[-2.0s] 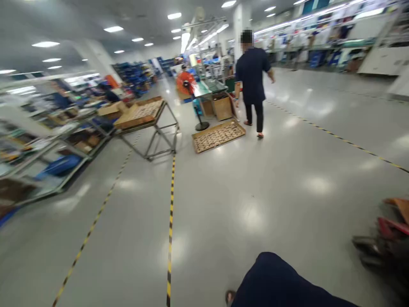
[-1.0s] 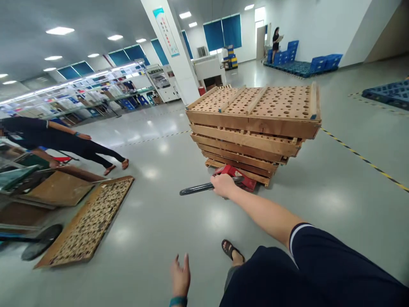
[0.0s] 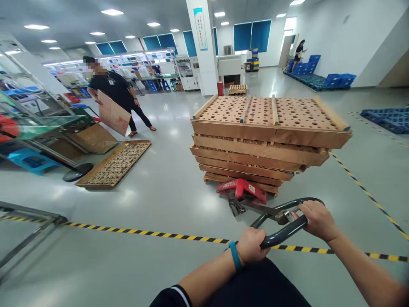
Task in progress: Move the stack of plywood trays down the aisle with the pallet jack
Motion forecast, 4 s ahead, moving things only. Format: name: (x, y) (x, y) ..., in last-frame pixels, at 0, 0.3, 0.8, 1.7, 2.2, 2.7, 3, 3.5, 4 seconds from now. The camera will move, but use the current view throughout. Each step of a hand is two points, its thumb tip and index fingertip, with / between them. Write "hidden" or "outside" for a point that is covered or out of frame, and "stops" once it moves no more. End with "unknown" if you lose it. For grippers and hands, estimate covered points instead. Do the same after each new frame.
red pallet jack: (246, 198) (271, 225) (287, 259) outside outside outside outside outside outside
stack of perforated plywood trays: (259, 136) (276, 148) (284, 178) (283, 215) (280, 209) (317, 213) (372, 239) outside (384, 193)
left hand: (268, 246)/(263, 247) (310, 300)/(304, 302) (273, 239)/(271, 244) (309, 266)/(302, 265) (329, 259)/(321, 252) (352, 251)/(339, 241) (363, 238)/(350, 234) outside/(396, 227) outside
right hand: (294, 213)/(302, 217) (343, 241)/(349, 235) (337, 211)/(344, 212) outside outside outside outside outside outside

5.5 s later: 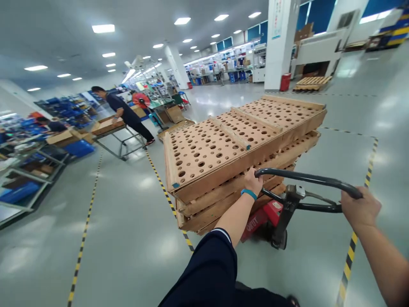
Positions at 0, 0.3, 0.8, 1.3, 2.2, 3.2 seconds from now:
red pallet jack: (284, 211) (284, 181) (274, 152) (257, 132) (220, 129) (198, 127)
stack of perforated plywood trays: (240, 158) (241, 146) (235, 131) (226, 115) (198, 111) (182, 108)
left hand: (258, 176)/(257, 175) (260, 157)/(259, 156) (258, 140)/(258, 140) (240, 131)/(239, 133) (200, 129)/(199, 131) (178, 122)/(177, 124)
right hand: (344, 190)/(350, 193) (328, 157)/(330, 158) (300, 127)/(300, 127) (261, 115)/(261, 116) (219, 114)/(220, 115) (194, 106)/(197, 114)

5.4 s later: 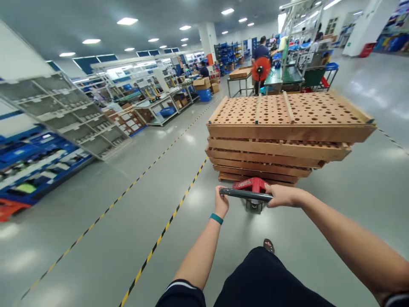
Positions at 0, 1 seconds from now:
red pallet jack: (253, 193) (257, 240)
stack of perforated plywood trays: (278, 135) (262, 168)
left hand: (225, 191)/(225, 189) (234, 300)/(238, 288)

